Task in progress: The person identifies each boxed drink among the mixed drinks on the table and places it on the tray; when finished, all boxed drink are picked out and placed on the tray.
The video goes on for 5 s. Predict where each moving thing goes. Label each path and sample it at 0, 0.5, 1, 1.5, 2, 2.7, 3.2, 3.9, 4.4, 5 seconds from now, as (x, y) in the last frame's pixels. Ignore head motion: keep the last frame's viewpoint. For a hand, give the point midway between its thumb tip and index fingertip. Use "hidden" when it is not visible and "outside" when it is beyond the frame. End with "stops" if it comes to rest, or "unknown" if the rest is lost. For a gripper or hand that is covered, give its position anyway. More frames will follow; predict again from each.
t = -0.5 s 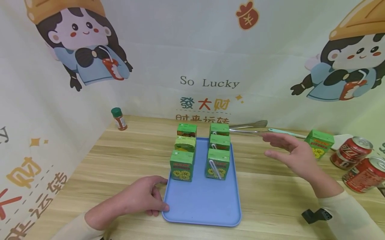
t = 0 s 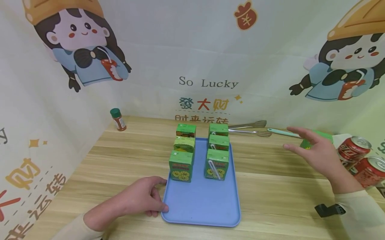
green boxed drink with yellow flowers: (315, 142) (315, 142) (315, 142) (313, 144) (312, 146) (311, 148) (311, 148) (307, 150) (297, 149) (277, 153)
right hand: (275, 135) (290, 131) (296, 133) (299, 133) (302, 133) (300, 134) (297, 135) (295, 136) (281, 137) (259, 143)

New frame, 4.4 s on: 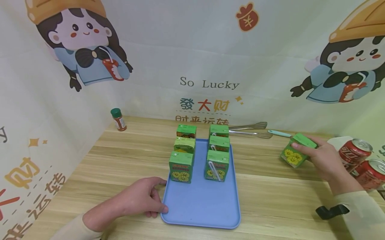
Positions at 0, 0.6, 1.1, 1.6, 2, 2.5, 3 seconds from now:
green boxed drink with yellow flowers: (298, 151) (277, 154) (262, 166) (249, 178) (238, 187) (224, 189) (217, 189)
right hand: (281, 138) (260, 144) (244, 155) (232, 168) (223, 176) (207, 180) (202, 179)

